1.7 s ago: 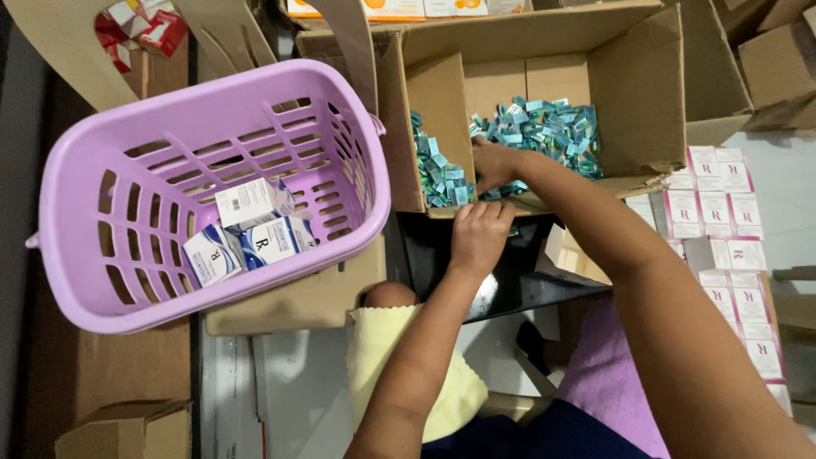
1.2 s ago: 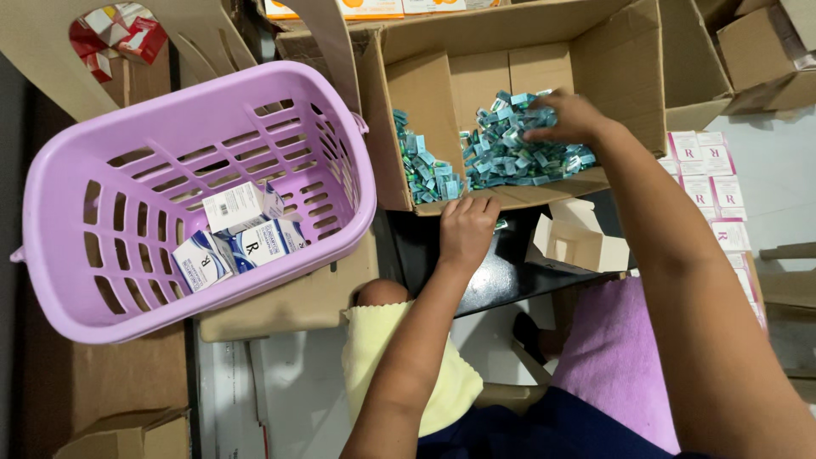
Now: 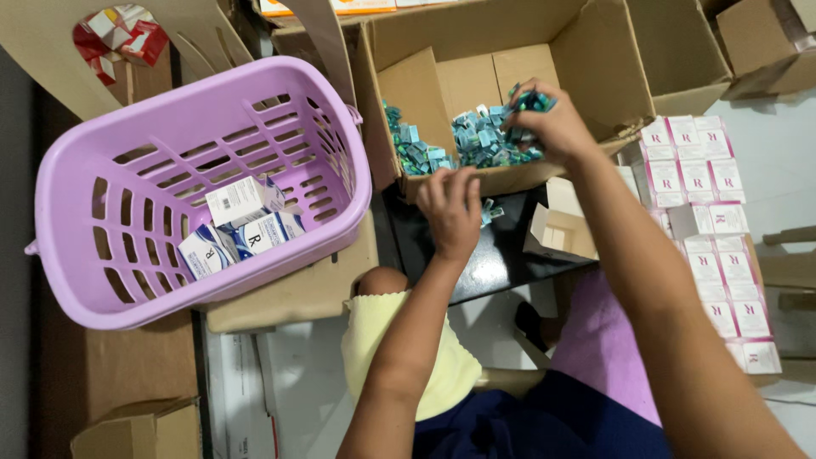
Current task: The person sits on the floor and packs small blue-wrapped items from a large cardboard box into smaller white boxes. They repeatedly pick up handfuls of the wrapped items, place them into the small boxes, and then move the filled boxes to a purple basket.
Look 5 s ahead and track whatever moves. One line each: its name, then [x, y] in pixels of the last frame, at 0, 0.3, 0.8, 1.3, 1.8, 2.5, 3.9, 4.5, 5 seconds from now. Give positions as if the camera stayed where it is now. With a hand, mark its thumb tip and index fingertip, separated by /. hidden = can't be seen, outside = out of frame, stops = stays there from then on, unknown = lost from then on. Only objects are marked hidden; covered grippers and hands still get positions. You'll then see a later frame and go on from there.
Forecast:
large brown cardboard box: [500, 87] [500, 96] [500, 96] [500, 96] [500, 96] [496, 89] [494, 108] stops
handful of blue-wrapped packets: [529, 112] [474, 214] [469, 218] [468, 217] [478, 231] [478, 231] [478, 231] hidden hidden
handful of blue-wrapped packets: [413, 147] [413, 147] [413, 147] [413, 147] [413, 147] [423, 160] [494, 184] [465, 222] [466, 223]
left hand: [474, 184]/[467, 171] [411, 221]/[417, 209] [456, 216]/[450, 202] [450, 212]/[440, 204] [460, 196]/[441, 176] [443, 192]/[444, 185] [404, 220]/[409, 208] [444, 223]/[439, 207] [450, 224]/[442, 209]
right hand: [510, 124]/[516, 107] [459, 222]/[465, 208] [466, 228]/[466, 218] [458, 237]/[460, 214] [457, 157]/[460, 151] [395, 158]/[383, 133] [490, 190]/[494, 173] [457, 231]/[460, 216] [471, 225]/[470, 220]

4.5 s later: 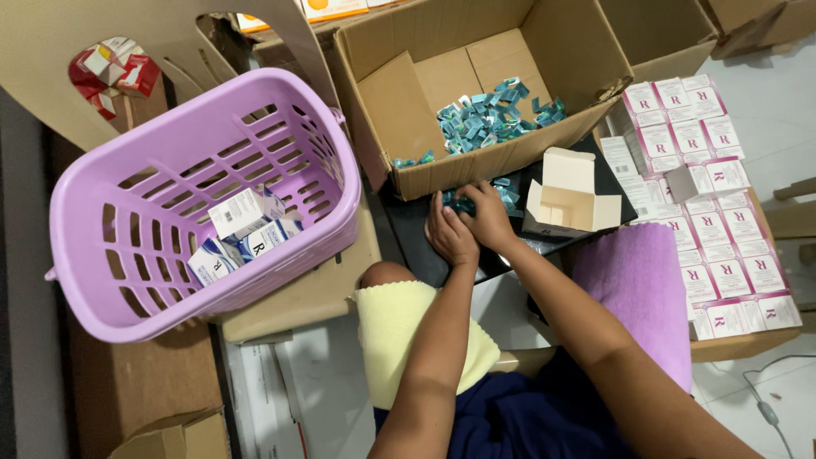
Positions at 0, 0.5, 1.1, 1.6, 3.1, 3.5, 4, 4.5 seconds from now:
small open white box: [566, 201] [566, 201] [569, 201] [588, 183] [609, 180] stops
small blue-wrapped packet: hidden hidden hidden hidden hidden hidden [576, 166] [559, 202]
small blue-wrapped packet: hidden hidden hidden hidden hidden hidden [467, 217] [564, 171]
left hand: [445, 206]/[439, 191] [450, 206]/[442, 193] [464, 207]/[426, 200] [466, 211]/[431, 198] [467, 240]/[460, 223] [469, 247]/[471, 231] [478, 219]/[475, 210] [562, 181]/[566, 156]
right hand: [459, 212]/[460, 198] [471, 205]/[469, 200] [545, 239]/[552, 218] [544, 208]/[550, 191] [505, 239]/[507, 218] [513, 233]/[509, 222] [597, 171]/[600, 162] [613, 165]/[614, 157]

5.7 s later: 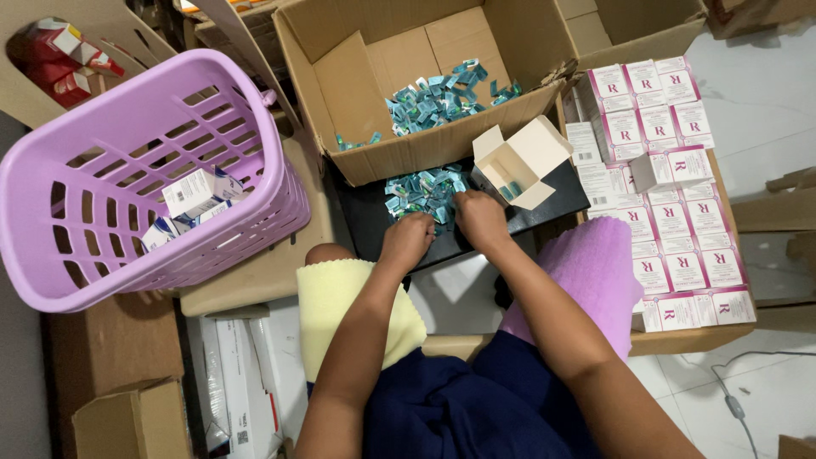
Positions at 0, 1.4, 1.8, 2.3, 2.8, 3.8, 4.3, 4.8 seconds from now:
small blue-wrapped packet: hidden hidden hidden hidden hidden [450, 208] [505, 164] hidden
small blue-wrapped packet: hidden hidden hidden hidden hidden hidden [438, 223] [480, 167]
left hand: [431, 236]/[428, 233] [475, 173]/[475, 161] [445, 209]/[448, 194] [437, 212]/[442, 206] [442, 221]/[439, 206] [433, 236]/[431, 226] [439, 230]/[436, 222] [483, 174]/[481, 156]
right hand: [461, 208]/[457, 200] [530, 157]/[535, 146] [482, 187]/[480, 179] [471, 206]/[468, 204] [518, 165]/[519, 153] [462, 222]/[448, 216] [514, 171]/[514, 164] [504, 175]/[515, 177]

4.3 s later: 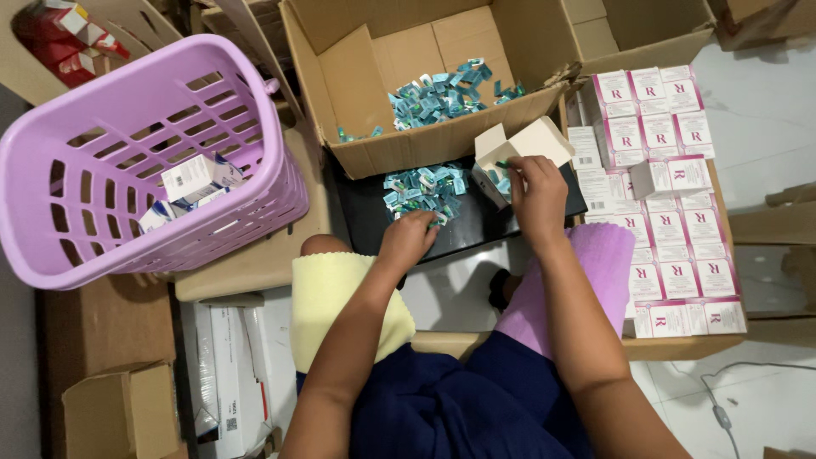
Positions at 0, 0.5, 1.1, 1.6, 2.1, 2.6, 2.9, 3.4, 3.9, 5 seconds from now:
small blue-wrapped packet: [436, 222] [479, 166] hidden hidden hidden hidden hidden hidden hidden hidden
small blue-wrapped packet: hidden hidden hidden hidden hidden [411, 197] [414, 195] [484, 148] hidden hidden
left hand: [437, 229]/[434, 220] [482, 174]/[480, 156] [430, 218]/[432, 216] [421, 203]/[417, 194] [417, 199]/[412, 191] [415, 200]/[412, 192] [419, 200]/[414, 193] [481, 157]/[479, 148] [450, 217]/[450, 216] [443, 181]/[440, 174]
right hand: [513, 172]/[513, 165] [503, 176]/[514, 178] [445, 212]/[452, 207] [448, 210]/[450, 206] [444, 211]/[446, 206] [451, 211]/[449, 203] [457, 200]/[453, 189] [545, 151]/[552, 135] [465, 197]/[458, 191] [487, 173]/[486, 167]

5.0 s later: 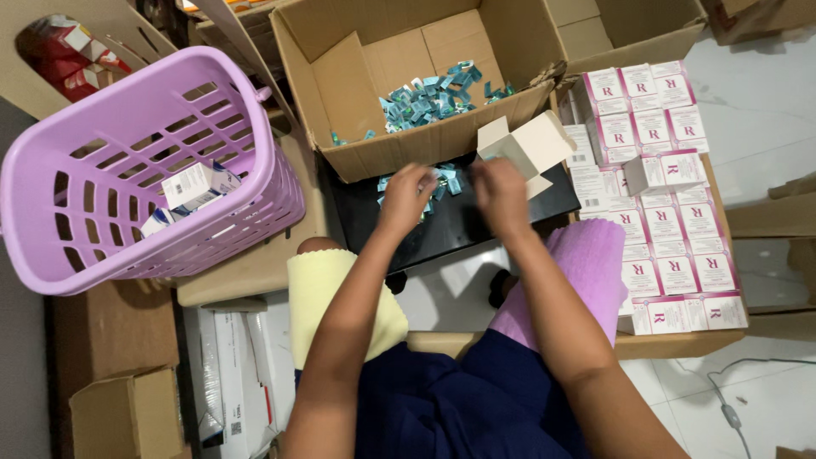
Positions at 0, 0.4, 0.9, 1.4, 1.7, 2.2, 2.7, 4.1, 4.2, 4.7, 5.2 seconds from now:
small blue-wrapped packet: hidden hidden hidden hidden hidden hidden hidden hidden hidden [407, 225] [501, 182]
left hand: [436, 184]/[433, 177] [414, 219]/[408, 218] [421, 216]/[413, 213] [481, 177]/[479, 165] [430, 231]/[421, 224] [446, 216]/[439, 212] [432, 187]/[433, 176] [489, 173]/[489, 153] [464, 178]/[465, 158] [395, 228]/[392, 223] [392, 224]/[393, 221]
right hand: [479, 175]/[478, 169] [435, 212]/[441, 208] [503, 168]/[510, 160] [522, 155]/[525, 152] [435, 215]/[436, 209] [513, 171]/[517, 155] [472, 186]/[471, 179] [529, 156]/[536, 149] [516, 162]/[520, 154] [411, 239]/[412, 227] [489, 176]/[490, 171]

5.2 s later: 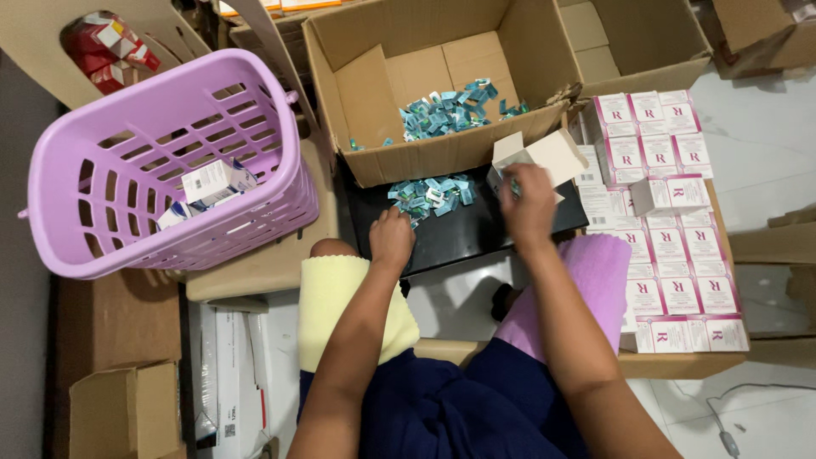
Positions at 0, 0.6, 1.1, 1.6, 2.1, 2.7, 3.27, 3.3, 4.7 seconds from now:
small blue-wrapped packet: hidden hidden hidden [385, 209] [419, 205] hidden hidden hidden hidden
small blue-wrapped packet: hidden hidden hidden [415, 231] [508, 179] hidden hidden hidden hidden
left hand: [405, 226]/[405, 222] [481, 186]/[482, 166] [397, 223]/[391, 210] [393, 213]/[388, 206] [420, 208]/[415, 201] [468, 185]/[463, 171] [400, 221]/[402, 217] [402, 223]/[403, 218] [407, 218]/[405, 211]
right hand: [503, 181]/[505, 176] [531, 169]/[533, 160] [412, 241]/[404, 225] [424, 233]/[420, 230] [500, 181]/[502, 174] [505, 178]/[505, 170] [452, 209]/[450, 203] [458, 203]/[454, 195] [449, 221]/[449, 204]

